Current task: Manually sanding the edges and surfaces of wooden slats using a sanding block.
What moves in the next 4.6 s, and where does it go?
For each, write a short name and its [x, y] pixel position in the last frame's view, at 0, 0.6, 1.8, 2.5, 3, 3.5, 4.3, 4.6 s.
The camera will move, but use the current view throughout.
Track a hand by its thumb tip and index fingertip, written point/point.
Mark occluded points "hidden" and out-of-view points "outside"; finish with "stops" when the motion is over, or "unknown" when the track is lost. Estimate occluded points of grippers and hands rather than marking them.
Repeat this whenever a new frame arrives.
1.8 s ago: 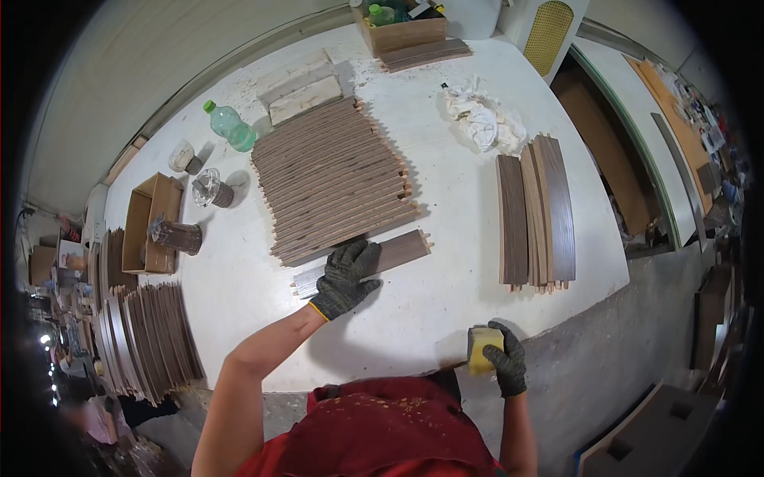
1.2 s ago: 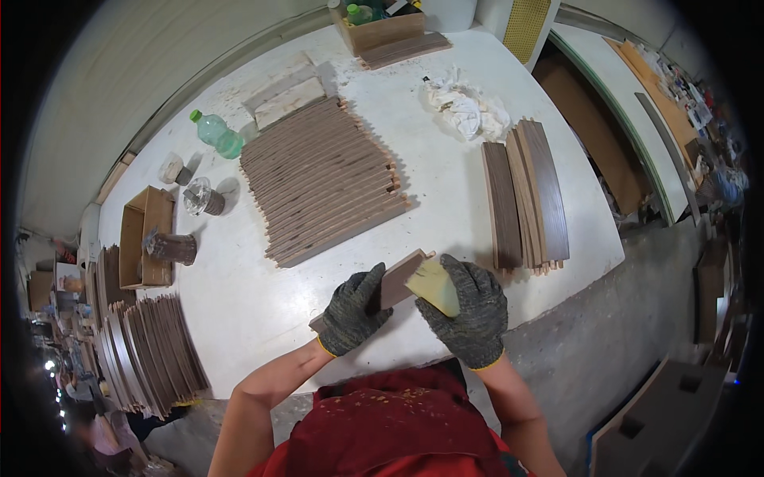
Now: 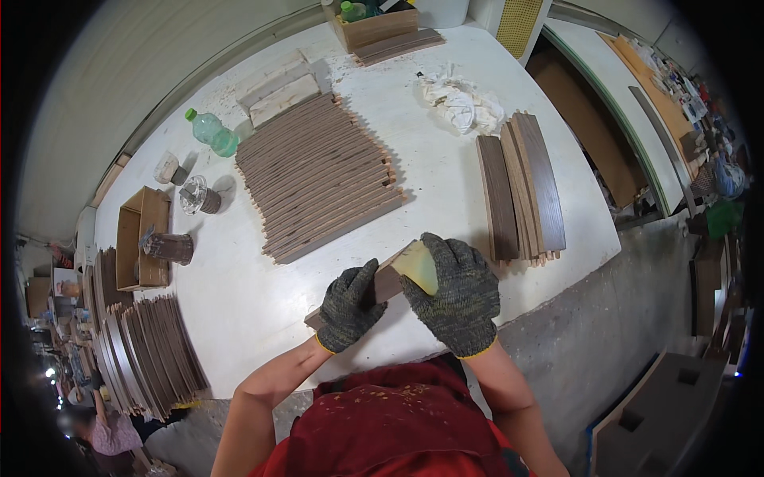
yellow sanding block: [417, 267] [471, 295] [471, 289] [422, 354] [454, 319] [406, 350] [479, 316] [481, 315]
brown wooden slat with dowels: [368, 287] [377, 285] [347, 267] [377, 262] [369, 263] [373, 261] [361, 255] [365, 251]
left hand: [380, 304]/[375, 261] [381, 322]/[380, 258] [332, 239]/[352, 235] [351, 215]/[373, 218] [345, 215]/[369, 216] [347, 213]/[369, 213] [326, 206]/[356, 200] [322, 210]/[355, 198]
right hand: [411, 279]/[431, 237] [461, 312]/[485, 265] [472, 289]/[477, 255] [433, 379]/[418, 337] [462, 336]/[449, 297] [418, 369]/[399, 330] [476, 328]/[484, 290] [476, 328]/[486, 290]

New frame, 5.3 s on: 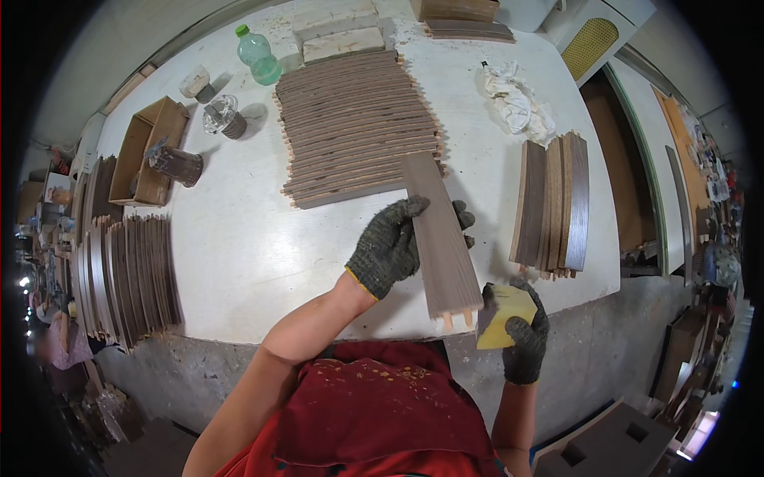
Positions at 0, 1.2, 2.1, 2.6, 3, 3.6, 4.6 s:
yellow sanding block: [505, 316] [492, 313] [469, 327] [473, 324] [473, 323] [475, 303] [462, 297]
brown wooden slat with dowels: [441, 235] [421, 212] [524, 208] [533, 203] stops
brown wooden slat with dowels: [365, 191] [365, 191] [365, 191] [365, 191] [368, 204] [372, 238] [377, 247]
left hand: [427, 197]/[447, 198] [400, 176]/[435, 188] [515, 201]/[512, 193] [420, 210]/[432, 178] [382, 222]/[392, 187] [394, 251]/[396, 211] [394, 262]/[396, 220]
right hand: [504, 327]/[512, 283] [483, 326]/[504, 291] [467, 326]/[481, 306] [471, 325]/[482, 304] [472, 321]/[481, 301] [473, 304]/[489, 281] [454, 296]/[474, 271]

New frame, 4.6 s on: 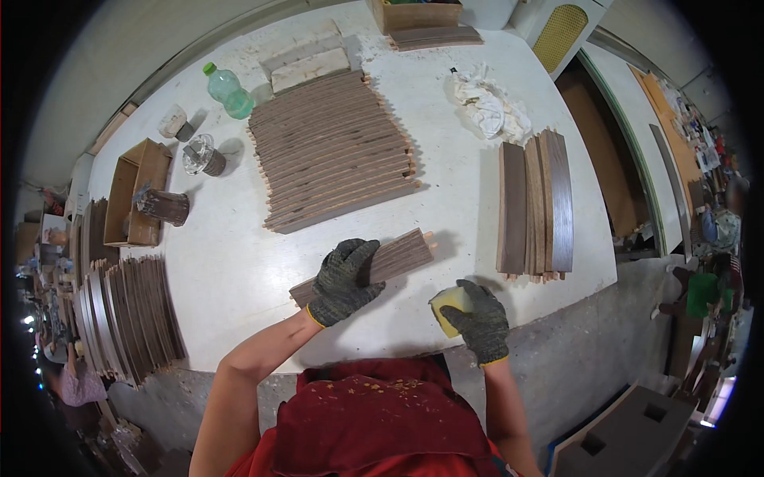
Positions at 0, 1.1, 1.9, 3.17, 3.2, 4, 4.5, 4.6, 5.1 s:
yellow sanding block: [451, 310] [458, 267] [460, 308] [449, 329] [444, 331] [479, 323] [458, 338] [426, 350] [479, 319]
brown wooden slat with dowels: [363, 270] [385, 322] [392, 260] [370, 230] [371, 231] [389, 234] [393, 243] [393, 245] [381, 241]
left hand: [379, 283]/[375, 243] [377, 351]/[392, 299] [349, 209]/[392, 201] [336, 190]/[379, 190] [337, 190]/[381, 190] [364, 201]/[379, 202] [387, 218]/[397, 211] [389, 220]/[399, 213] [376, 213]/[389, 211]
right hand: [443, 310]/[461, 283] [447, 287]/[474, 239] [488, 301]/[450, 272] [437, 344]/[462, 300] [432, 347]/[458, 301] [467, 334]/[490, 291] [447, 358]/[466, 312] [434, 373]/[426, 332] [481, 330]/[483, 294]

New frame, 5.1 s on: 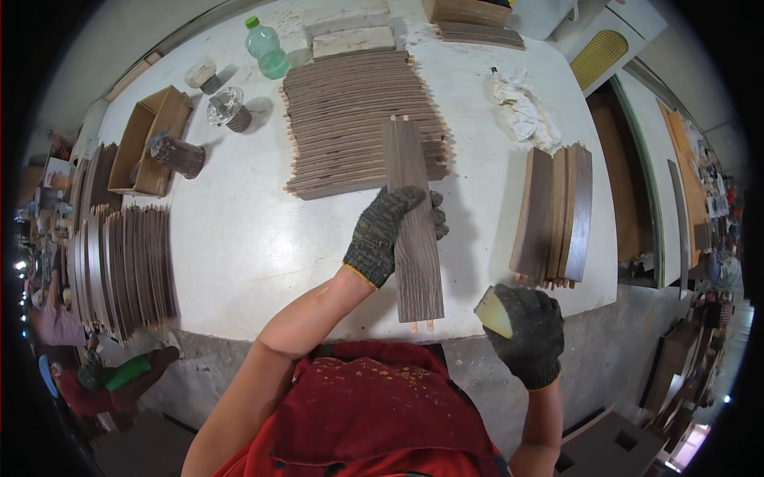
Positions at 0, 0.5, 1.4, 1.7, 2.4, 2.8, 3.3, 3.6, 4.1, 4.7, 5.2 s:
yellow sanding block: [494, 312] [472, 329] [479, 332] [483, 331] [483, 329] [469, 312] [425, 257] [455, 259] [448, 252] [435, 258] [493, 294]
brown wooden slat with dowels: [414, 219] [471, 221] [523, 211] [528, 206] stops
brown wooden slat with dowels: [364, 185] [364, 185] [364, 185] [364, 185] [376, 198] [373, 224] [367, 242] [367, 242] [366, 242] [365, 242] [371, 251]
left hand: [414, 191]/[425, 191] [456, 198]/[466, 199] [527, 219]/[521, 198] [397, 205]/[412, 174] [395, 221]/[406, 192] [399, 249]/[403, 213] [396, 273]/[409, 240] [396, 276]/[408, 240] stops
right hand: [493, 324]/[503, 288] [481, 328]/[478, 303] [491, 332]/[480, 308] [497, 327]/[483, 306] [497, 323]/[484, 303] [473, 310]/[477, 286] [424, 268]/[427, 238] [452, 272]/[455, 244] [448, 266]/[445, 235] [433, 270]/[426, 242] [489, 306]/[496, 266]

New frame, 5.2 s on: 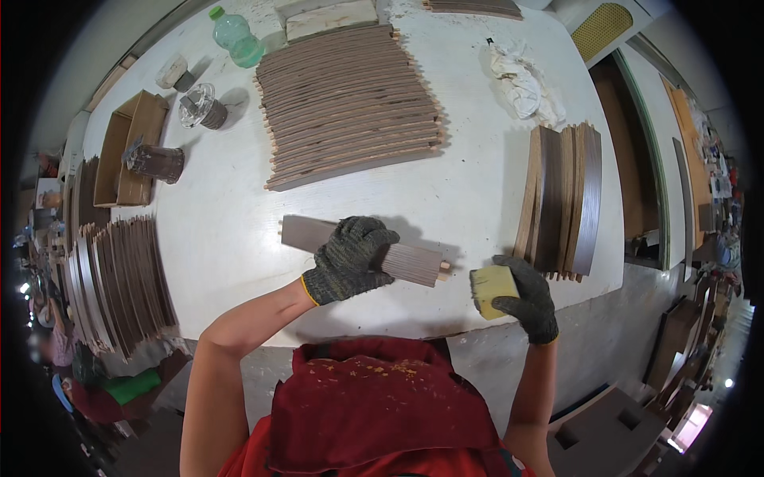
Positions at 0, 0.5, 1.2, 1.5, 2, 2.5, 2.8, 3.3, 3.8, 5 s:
yellow sanding block: [494, 291] [508, 303] [442, 246] [535, 244] [486, 251] [489, 286] [508, 284] [487, 229] [502, 278] [485, 313]
brown wooden slat with dowels: [362, 250] [375, 265] [360, 264] [372, 244] [373, 247] [387, 229] [401, 257] [407, 294] [406, 223] [403, 220]
left hand: [389, 278]/[397, 236] [401, 286]/[403, 236] [391, 281]/[404, 240] [403, 268]/[404, 209] [413, 275]/[425, 214] [407, 264]/[407, 198] [408, 308]/[431, 237] [403, 352]/[430, 281] [367, 157]/[400, 157] [389, 168]/[381, 158]
right hand: [491, 304]/[498, 260] [511, 318]/[514, 269] [444, 256]/[449, 220] [525, 249]/[556, 215] [469, 264]/[504, 219] [480, 288]/[506, 248] [496, 307]/[528, 230] [473, 239]/[509, 190] [527, 283]/[508, 238] [490, 334]/[483, 298]

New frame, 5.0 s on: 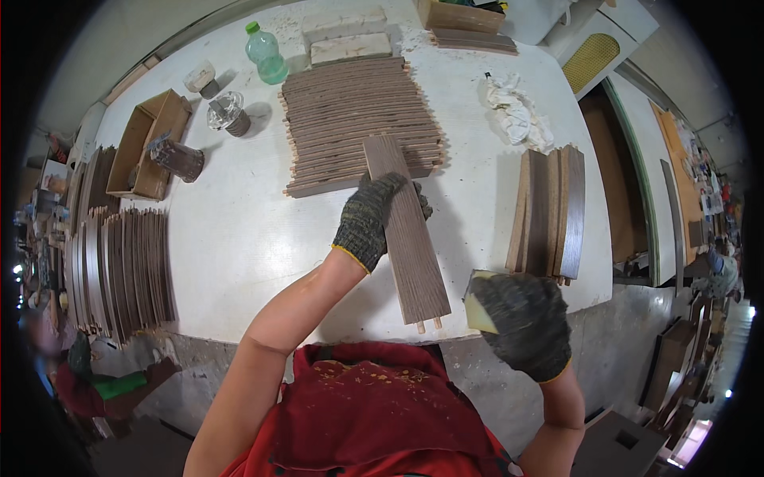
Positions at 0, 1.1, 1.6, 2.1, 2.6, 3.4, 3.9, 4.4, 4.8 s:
yellow sanding block: [482, 302] [479, 299] [443, 324] [476, 319] [474, 324] [439, 311] [456, 315] [425, 323] [473, 323]
brown wooden slat with dowels: [407, 228] [375, 186] [361, 190] [370, 197] [413, 238] [379, 220] [376, 212] [373, 214] [392, 210]
left hand: [400, 176]/[392, 170] [353, 142]/[346, 128] [324, 150]/[316, 141] [332, 149]/[338, 138] [387, 177]/[411, 183] [378, 172]/[392, 170] [373, 155]/[389, 146] [370, 161]/[391, 149] [389, 154]/[409, 150]
right hand: [487, 323]/[480, 286] [459, 315]/[500, 272] [429, 336]/[455, 296] [462, 330]/[494, 288] [513, 321]/[459, 276] [427, 330]/[445, 282] [445, 330]/[471, 283] [420, 349]/[429, 291] [466, 327]/[484, 296]

